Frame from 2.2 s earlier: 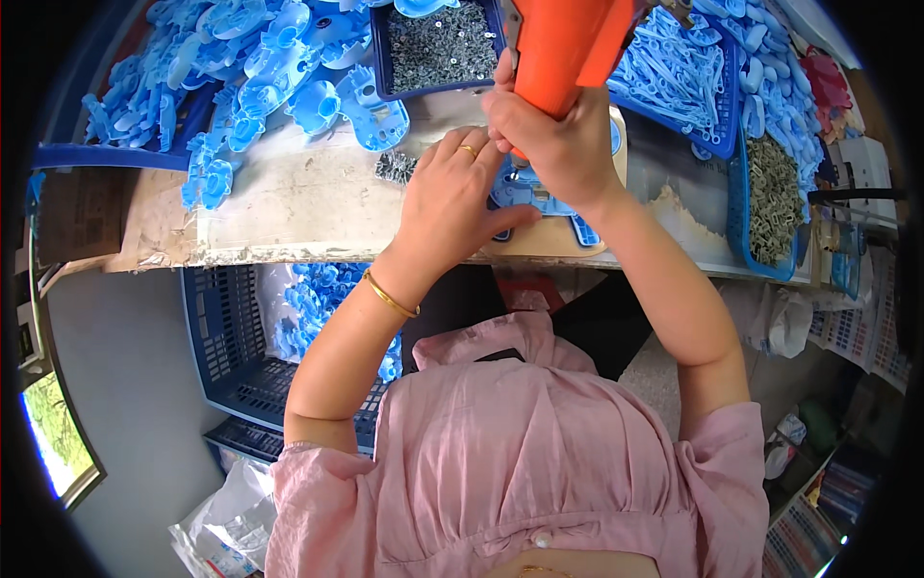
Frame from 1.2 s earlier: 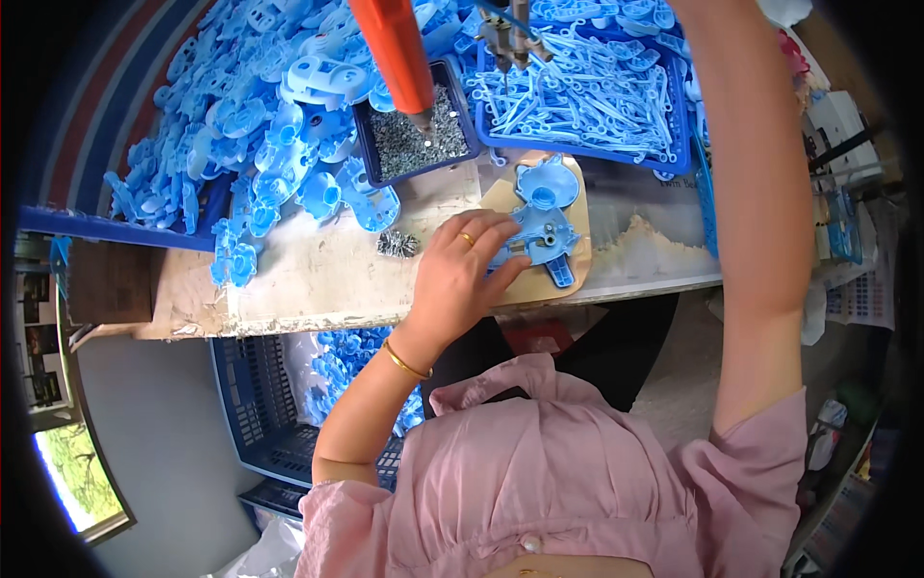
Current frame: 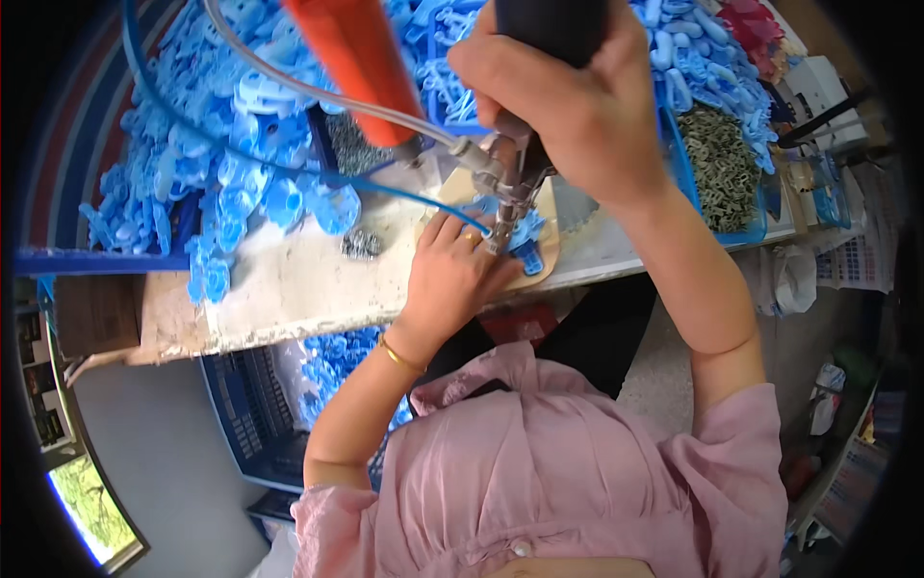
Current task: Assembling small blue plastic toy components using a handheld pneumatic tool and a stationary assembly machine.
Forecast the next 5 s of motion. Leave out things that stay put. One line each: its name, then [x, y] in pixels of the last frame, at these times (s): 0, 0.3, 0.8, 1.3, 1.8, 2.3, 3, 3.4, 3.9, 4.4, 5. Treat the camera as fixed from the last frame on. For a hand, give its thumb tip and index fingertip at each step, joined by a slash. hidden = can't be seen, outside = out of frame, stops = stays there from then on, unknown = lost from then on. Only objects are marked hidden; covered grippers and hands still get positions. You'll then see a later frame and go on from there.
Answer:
black pneumatic screwdriver with metal nozzle: [531, 108] outside stops
blue toy animal body shell: [508, 225] [474, 228] hidden hidden hidden hidden hidden hidden hidden hidden hidden
small blue toy leg: hidden hidden hidden [562, 243] [553, 252] [500, 247] [444, 248] [445, 273] stops
blue toy animal body shell: hidden hidden hidden hidden hidden hidden hidden [251, 194] [274, 203] [481, 213] [479, 216]
left hand: [509, 261]/[494, 244] [467, 290]/[460, 276] [319, 411]/[290, 362] [532, 283]/[572, 247] [530, 298]/[542, 265] [495, 300]/[501, 261] [456, 286]/[455, 259] [272, 202]/[259, 188] [291, 235]/[292, 209] [476, 275]/[490, 240] [449, 272]/[424, 211]

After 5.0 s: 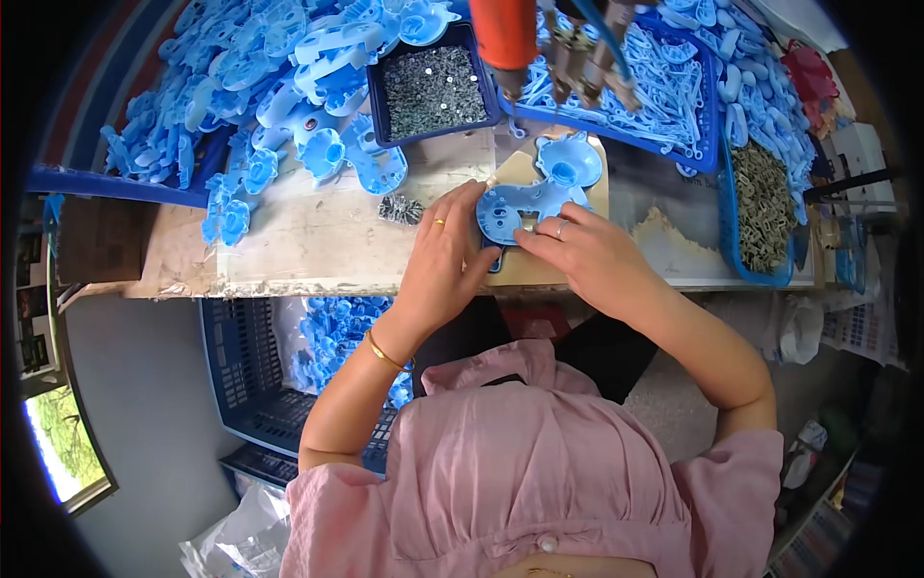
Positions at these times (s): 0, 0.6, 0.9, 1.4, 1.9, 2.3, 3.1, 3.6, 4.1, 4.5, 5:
thin blue plastic link rod: hidden hidden [668, 140] [723, 125] [581, 194] [594, 218] [600, 265] [558, 215] [531, 210] stops
small olive-gray fitting: hidden hidden hidden hidden hidden [755, 191] [622, 259] [587, 219] [568, 212] [562, 222] [564, 222]
left hand: [493, 252]/[482, 185] [487, 250]/[476, 191] [496, 246]/[486, 186] [546, 242]/[545, 197] [576, 205]/[584, 211] [582, 227]/[587, 231] [592, 269]/[584, 258] [550, 247]/[544, 209] [510, 224]/[505, 193] [509, 229]/[503, 215] [513, 220]/[500, 212]
right hand: [554, 255]/[523, 236] [579, 223]/[561, 204] [674, 149]/[676, 140] [735, 153]/[731, 141] [746, 182]/[747, 177] [753, 181]/[753, 183] [622, 255]/[617, 251] [582, 231]/[579, 212] [564, 211]/[567, 195] [565, 223]/[562, 211] [489, 137]/[495, 97]

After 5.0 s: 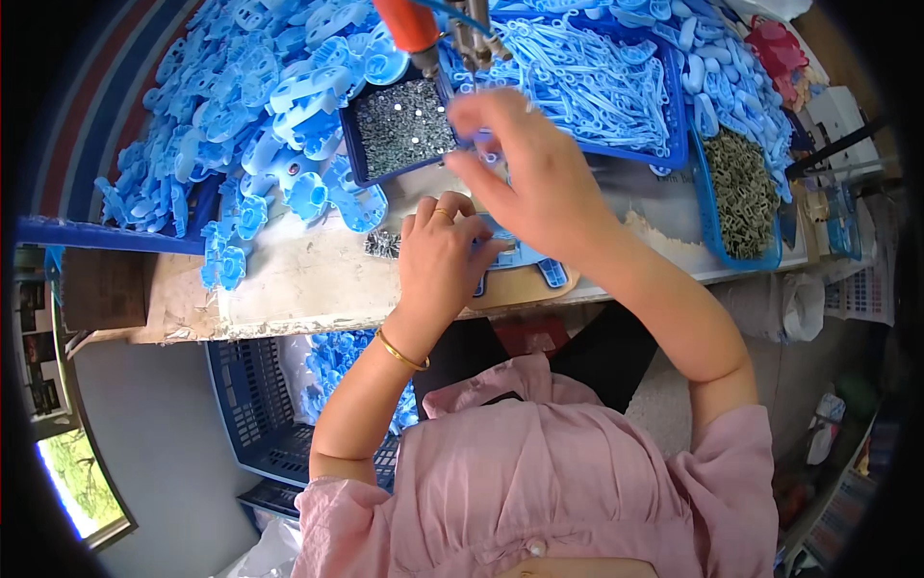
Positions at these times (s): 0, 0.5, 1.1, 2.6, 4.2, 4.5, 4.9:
orange electric screwdriver: [409, 26] [428, 21] [454, 15] [479, 98] [370, 59] stops
black pneumatic screwdriver with metal nozzle: [474, 32] [474, 32] [474, 32] [474, 32] [478, 30] [606, 78] [593, 122]
left hand: [494, 241]/[481, 234] [419, 148]/[407, 146] [423, 146]/[409, 137] [503, 260]/[469, 192] [508, 269]/[494, 221] [537, 277]/[536, 242] [534, 272]/[529, 251]
right hand: [457, 166]/[457, 128] outside [404, 31]/outside [419, 162]/[419, 139] unknown

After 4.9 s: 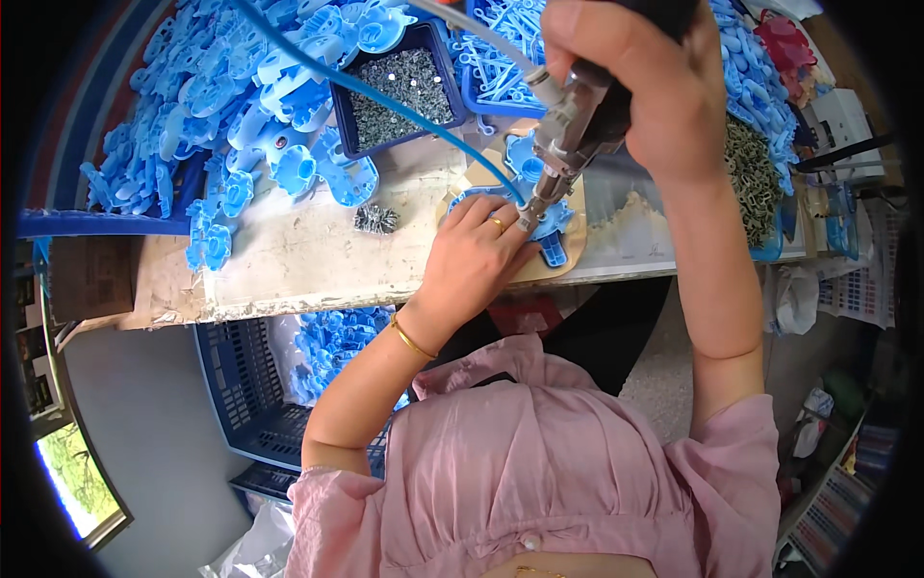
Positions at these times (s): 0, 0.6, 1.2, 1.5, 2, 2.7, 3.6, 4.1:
black pneumatic screwdriver with metal nozzle: [599, 94] outside stops
small blue toy leg: [553, 253] [540, 271] hidden hidden hidden hidden hidden hidden
small blue toy leg: hidden hidden [706, 104] [637, 193] [557, 229] [544, 239] [546, 245] hidden
small blue toy leg: hidden hidden hidden hidden [703, 101] [520, 198] [470, 244] [470, 244]
blue toy animal body shell: hidden hidden hidden hidden hidden hidden [283, 16] [394, 145]
left hand: [528, 251]/[523, 229] [506, 265]/[501, 248] [303, 370]/[277, 322] [541, 285]/[575, 239] [541, 269]/[555, 239] [512, 278]/[519, 251] [266, 50]/[261, 30] [419, 186]/[411, 165]

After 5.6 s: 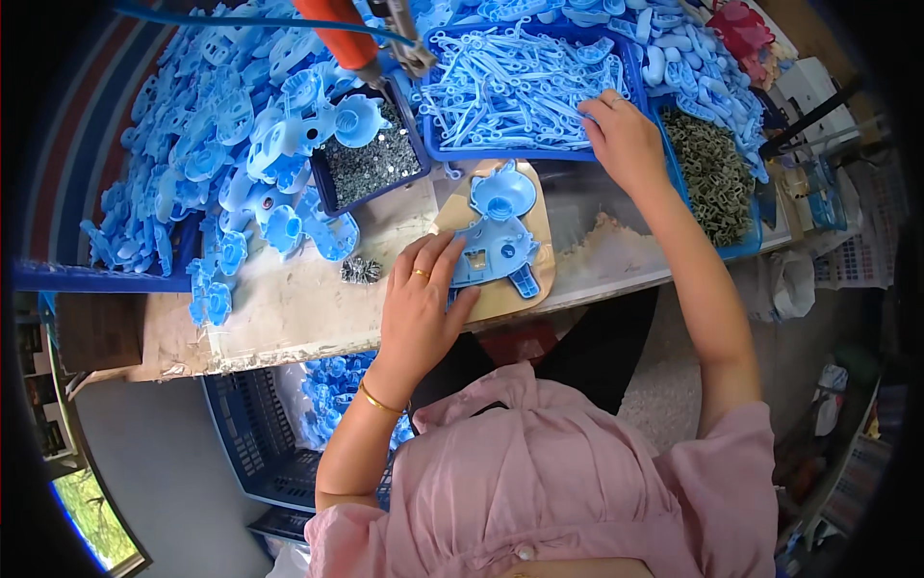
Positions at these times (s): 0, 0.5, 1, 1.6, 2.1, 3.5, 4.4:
thin blue plastic link rod: hidden [594, 123] [560, 192] [515, 247] [536, 262] [474, 251] [475, 251]
small olive-gray fitting: hidden hidden hidden [695, 163] [597, 213] [509, 244] hidden
left hand: [471, 290]/[461, 239] [470, 290]/[463, 246] [483, 284]/[474, 230] [492, 256]/[500, 257] [521, 265]/[515, 264] [463, 264]/[447, 232] [463, 262]/[452, 258]
right hand: [584, 117]/[583, 109] [585, 116]/[587, 113] [572, 174]/[569, 171] [697, 162]/[699, 157] [605, 206]/[590, 201] [512, 238]/[506, 219] [483, 230]/[473, 211]

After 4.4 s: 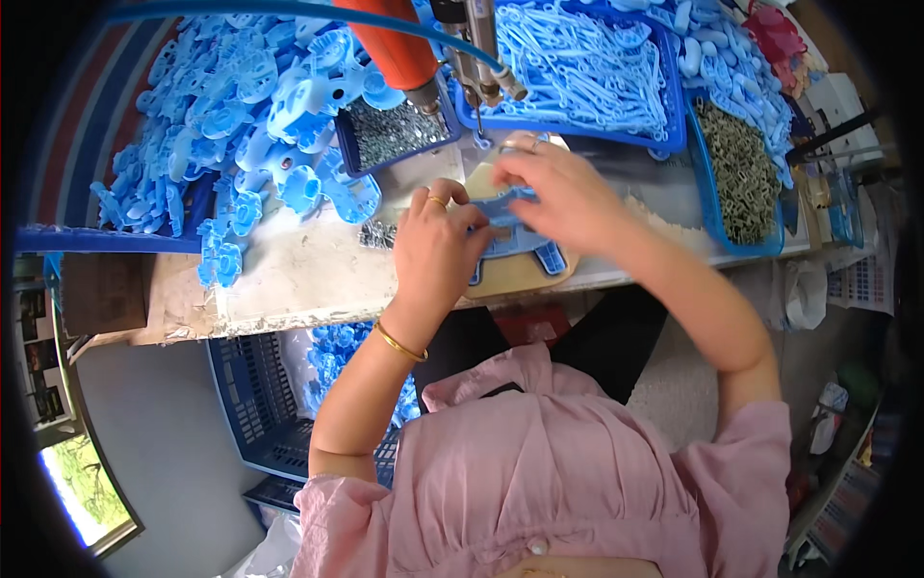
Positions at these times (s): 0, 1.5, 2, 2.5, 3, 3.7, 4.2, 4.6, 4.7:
orange electric screwdriver: [393, 43] [405, 18] [470, 48] [478, 55] [471, 78] [480, 96] [458, 79] [377, 29] [377, 29]
black pneumatic screwdriver with metal nozzle: [476, 46] [476, 46] [476, 46] [476, 46] [476, 46] [476, 46] [476, 46] [453, 24] [444, 16]
left hand: [485, 233]/[474, 229] [415, 136]/[394, 137] [478, 202]/[459, 194] [483, 213]/[467, 198] [494, 256]/[454, 182] [492, 257]/[452, 198] [495, 253]/[454, 192] [505, 260]/[485, 215] [508, 272]/[499, 232]
right hand: [510, 201]/[501, 180] [337, 41]/[338, 14] [374, 112]/[363, 72] [384, 121]/[369, 80] [401, 159]/[401, 135] [412, 174]/[413, 150] [387, 152]/[397, 119] unknown

